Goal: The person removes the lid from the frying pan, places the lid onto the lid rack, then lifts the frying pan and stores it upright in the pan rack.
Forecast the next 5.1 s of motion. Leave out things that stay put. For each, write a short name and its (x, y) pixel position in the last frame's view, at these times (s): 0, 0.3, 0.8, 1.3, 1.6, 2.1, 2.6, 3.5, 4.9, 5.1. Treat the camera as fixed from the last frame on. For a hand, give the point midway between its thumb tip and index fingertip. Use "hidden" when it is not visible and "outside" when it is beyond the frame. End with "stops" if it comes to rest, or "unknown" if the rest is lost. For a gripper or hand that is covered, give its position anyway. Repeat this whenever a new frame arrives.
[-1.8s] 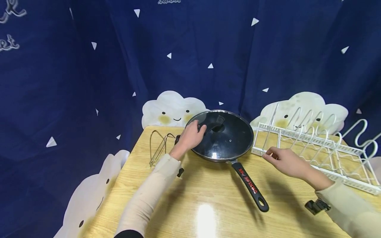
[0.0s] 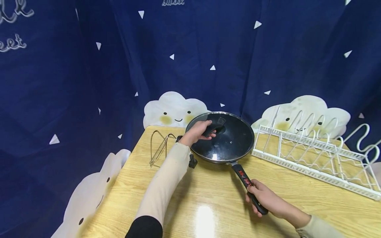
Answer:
glass lid with black handle: (220, 136) (220, 136) (221, 136) (221, 136) (221, 136) (220, 135) (220, 131) (219, 116) (178, 106) (173, 105)
left hand: (215, 124) (218, 129) (220, 131) (220, 130) (219, 130) (219, 129) (219, 128) (219, 124) (186, 123) (182, 123)
right hand: (247, 188) (248, 187) (252, 187) (254, 186) (254, 184) (254, 184) (254, 184) (255, 185) (245, 158) (237, 154)

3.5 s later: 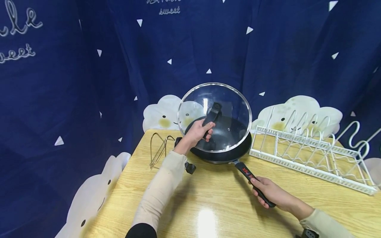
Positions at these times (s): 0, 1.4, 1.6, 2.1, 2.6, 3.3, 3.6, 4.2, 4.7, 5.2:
glass lid with black handle: (215, 117) (175, 108) (171, 107) (154, 105) (142, 106) (134, 108) (133, 109) (136, 115) (137, 118) (140, 124)
left hand: (216, 124) (184, 124) (180, 124) (168, 121) (161, 123) (157, 124) (157, 125) (159, 129) (159, 132) (159, 135)
right hand: (251, 182) (241, 156) (233, 153) (217, 152) (197, 148) (184, 139) (181, 140) (177, 141) stops

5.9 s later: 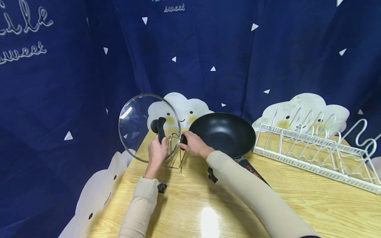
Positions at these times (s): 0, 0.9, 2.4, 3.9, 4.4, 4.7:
left hand: (167, 139) (168, 140) (169, 140) (164, 130) (187, 135) (202, 144)

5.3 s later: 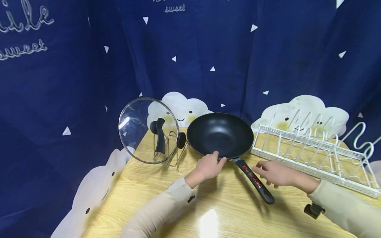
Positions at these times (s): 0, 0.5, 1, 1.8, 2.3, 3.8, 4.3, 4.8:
left hand: (223, 158) (236, 171) (246, 163) (247, 161) (243, 161) (233, 164) (235, 163) (236, 162)
right hand: (254, 171) (258, 183) (256, 185) (253, 185) (246, 188) (227, 187) (224, 186) (223, 189)

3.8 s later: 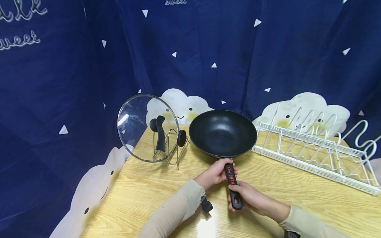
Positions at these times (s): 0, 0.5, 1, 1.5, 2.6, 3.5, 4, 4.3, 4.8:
black frying pan: (223, 135) (223, 135) (223, 135) (223, 135) (226, 121) (225, 112) (227, 108) (234, 103) (244, 96)
left hand: (235, 163) (236, 162) (237, 161) (237, 161) (242, 152) (243, 151) (247, 152) (251, 153) (261, 151)
right hand: (229, 187) (226, 185) (225, 188) (227, 189) (234, 187) (237, 185) (238, 182) (240, 185) (249, 184)

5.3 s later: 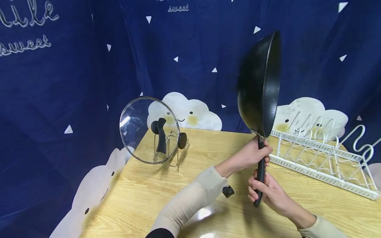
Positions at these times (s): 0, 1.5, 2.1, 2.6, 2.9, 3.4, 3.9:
black frying pan: (260, 88) (298, 98) (305, 105) (305, 108) (303, 112) (305, 118) (304, 121)
left hand: (272, 149) (299, 160) (305, 163) (306, 163) (305, 163) (304, 167) (304, 166)
right hand: (255, 180) (278, 184) (283, 187) (287, 188) stops

